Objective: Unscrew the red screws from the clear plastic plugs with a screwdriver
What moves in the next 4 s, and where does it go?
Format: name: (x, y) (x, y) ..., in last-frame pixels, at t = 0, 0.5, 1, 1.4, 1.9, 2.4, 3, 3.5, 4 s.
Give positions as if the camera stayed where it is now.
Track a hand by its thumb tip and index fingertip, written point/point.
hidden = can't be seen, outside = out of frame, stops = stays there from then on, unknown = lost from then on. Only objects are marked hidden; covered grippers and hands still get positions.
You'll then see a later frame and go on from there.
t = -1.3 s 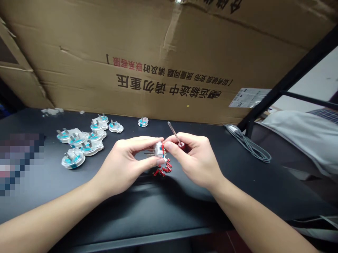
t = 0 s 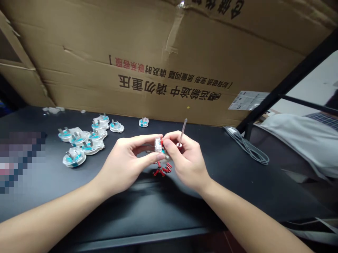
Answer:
clear and teal plug with white cover: (159, 146) (158, 146) (158, 147) (159, 148) (160, 147) (160, 148) (153, 142) (153, 143) (150, 140)
red cord clamp with screws: (162, 143) (161, 143) (162, 143) (162, 145) (163, 145) (163, 145) (152, 136) stops
left hand: (166, 157)/(166, 138) (165, 157)/(164, 139) (165, 158)/(164, 139) (165, 157)/(168, 140) (165, 157)/(171, 141) (165, 157)/(169, 139) (153, 138)/(160, 132) (156, 143)/(161, 134) (154, 143)/(157, 137)
right hand: (164, 140)/(163, 148) (164, 142)/(161, 145) (164, 143)/(161, 145) (165, 145)/(162, 146) (166, 143)/(163, 149) (166, 141)/(160, 147) (178, 136)/(175, 142) (176, 138)/(172, 141) (185, 140)/(181, 140)

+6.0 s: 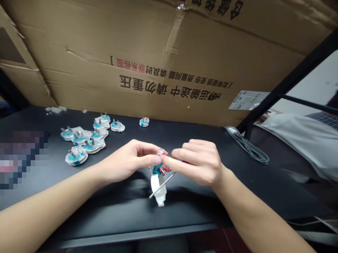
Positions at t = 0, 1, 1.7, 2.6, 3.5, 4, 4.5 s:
small screwdriver with red handle: (170, 178) (174, 182) (171, 173) (180, 141) (181, 138) (186, 141) (182, 143)
clear and teal plug with white cover: (158, 166) (163, 160) (160, 149) (154, 144) (147, 133) (151, 143) (150, 138)
red cord clamp with screws: (164, 155) (164, 152) (163, 147) (154, 137) (148, 129) (153, 135) (151, 136)
left hand: (166, 160)/(175, 160) (167, 161)/(175, 155) (165, 160)/(168, 144) (155, 142)/(161, 130) (154, 140)/(152, 125) (154, 142)/(156, 134) (155, 145)/(156, 132)
right hand: (168, 160)/(163, 160) (171, 155)/(164, 162) (166, 152)/(166, 150) (178, 140)/(174, 143) (186, 142)/(181, 141) (190, 143)/(183, 145) (184, 144)/(180, 146)

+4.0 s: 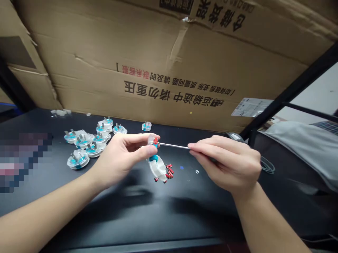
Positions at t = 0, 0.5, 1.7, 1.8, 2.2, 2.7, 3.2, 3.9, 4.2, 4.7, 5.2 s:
small screwdriver with red handle: (190, 148) (185, 150) (183, 155) (183, 155) (181, 155) (180, 142) (173, 153) (170, 163) (170, 161) (170, 151) (172, 160)
clear and teal plug with white cover: (154, 148) (154, 144) (157, 149) (157, 152) (156, 153) (147, 142) (140, 147) (148, 138) stops
clear and teal plug with white cover: (120, 130) (120, 130) (120, 130) (120, 130) (120, 130) (120, 130) (120, 130) (125, 138) (128, 144) (151, 153) (165, 139)
red cord clamp with screws: (156, 141) (154, 142) (156, 146) (157, 147) (157, 147) (148, 137) hidden hidden hidden hidden hidden
left hand: (157, 148)/(159, 140) (158, 152)/(160, 138) (157, 157)/(159, 151) (158, 155)/(158, 153) (157, 154)/(158, 155) (151, 140)/(150, 136) (137, 150)/(141, 134) (122, 142)/(130, 133) (129, 144)/(131, 140) (148, 151)/(146, 142) (156, 136)/(151, 131)
right hand: (193, 151)/(187, 153) (188, 152)/(183, 154) (180, 158)/(173, 157) (186, 156)/(174, 156) (183, 157)/(170, 156) (179, 144)/(174, 146) (171, 155)/(169, 156) (171, 168)/(166, 170) (170, 167)/(168, 167) (171, 151)/(167, 154) (172, 166)/(170, 166)

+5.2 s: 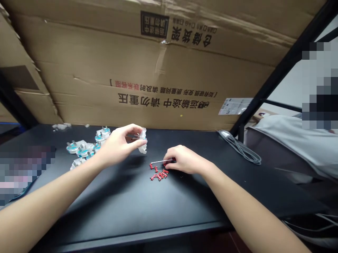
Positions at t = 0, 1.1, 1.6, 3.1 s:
small screwdriver with red handle: (166, 161) (165, 147) (164, 148) (165, 144)
clear and teal plug with white cover: (142, 140) (140, 149) (139, 151) (132, 149)
red cord clamp with screws: (165, 164) (154, 153) (155, 154) (150, 149)
left hand: (148, 140)/(144, 136) (157, 169)/(156, 150) (157, 169)/(155, 151) (154, 156)/(156, 147)
right hand: (166, 166)/(165, 167) (154, 151)/(154, 154) (155, 151)/(156, 154) (166, 144)/(162, 153)

